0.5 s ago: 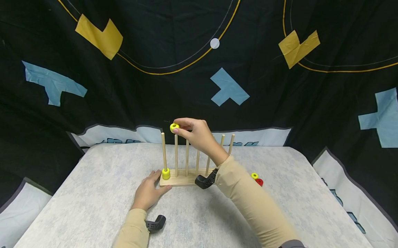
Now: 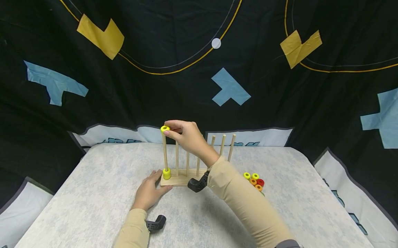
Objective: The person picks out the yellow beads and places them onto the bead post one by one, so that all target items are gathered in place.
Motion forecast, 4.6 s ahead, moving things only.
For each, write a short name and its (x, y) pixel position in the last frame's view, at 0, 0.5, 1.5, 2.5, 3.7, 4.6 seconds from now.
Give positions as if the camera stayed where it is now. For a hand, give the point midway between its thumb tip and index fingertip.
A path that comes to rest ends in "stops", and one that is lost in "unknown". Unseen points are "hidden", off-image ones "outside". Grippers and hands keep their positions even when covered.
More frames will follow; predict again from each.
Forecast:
yellow bead: (165, 130) (163, 130) (164, 134) (167, 168) stops
right hand: (161, 129) (158, 131) (158, 135) (169, 138) (201, 177) (237, 191)

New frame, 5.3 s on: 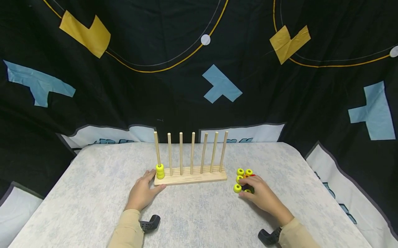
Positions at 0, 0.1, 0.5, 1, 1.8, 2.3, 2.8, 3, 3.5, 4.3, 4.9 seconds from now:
yellow bead: (238, 188) (237, 188) (236, 189) (236, 189) (233, 183) (225, 180) (213, 177) (209, 175) (201, 168) (195, 151) (192, 141)
right hand: (233, 187) (232, 187) (230, 188) (228, 188) (226, 182) (217, 180) (205, 176) (201, 175) (194, 169) (188, 153) (186, 141)

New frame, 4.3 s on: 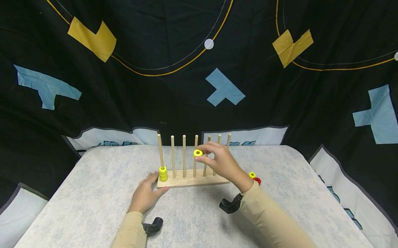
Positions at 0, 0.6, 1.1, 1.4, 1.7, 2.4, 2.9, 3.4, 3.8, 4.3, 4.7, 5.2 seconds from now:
yellow bead: (198, 154) (195, 143) (191, 137) (186, 134) (184, 132) (171, 129) (161, 130) (157, 132) (157, 135) (157, 136) (162, 165) (162, 165)
right hand: (191, 155) (189, 144) (186, 137) (182, 134) (180, 132) (168, 130) (158, 130) (154, 133) (154, 134) (154, 136) (155, 136) (159, 137)

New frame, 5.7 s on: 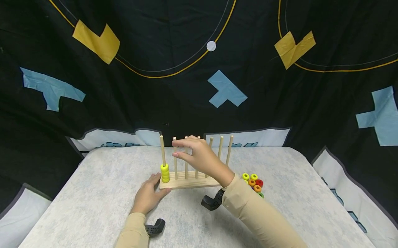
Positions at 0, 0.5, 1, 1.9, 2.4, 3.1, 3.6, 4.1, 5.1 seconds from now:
yellow bead: hidden hidden (253, 197) (253, 197) (253, 197) (252, 199) (252, 200) (252, 201) (242, 192)
right hand: (169, 150) (177, 168) (192, 184) (233, 189) (250, 185) (247, 196) (246, 197) (244, 200) (234, 191)

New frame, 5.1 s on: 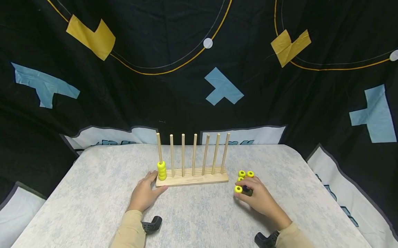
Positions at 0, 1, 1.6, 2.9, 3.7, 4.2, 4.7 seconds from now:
yellow bead: (238, 189) (208, 174) (198, 158) (187, 135) (168, 128) (158, 129) (158, 134)
right hand: (230, 188) (200, 174) (190, 158) (182, 135) (164, 128) (153, 131) (153, 134)

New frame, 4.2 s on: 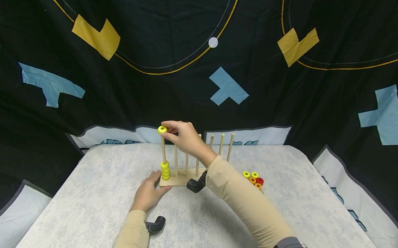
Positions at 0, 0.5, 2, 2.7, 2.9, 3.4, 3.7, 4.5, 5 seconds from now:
yellow bead: (162, 130) (163, 134) (164, 161) stops
right hand: (158, 131) (157, 134) (162, 139) (177, 162) (181, 168) (190, 183) (204, 187) (239, 182) (236, 182)

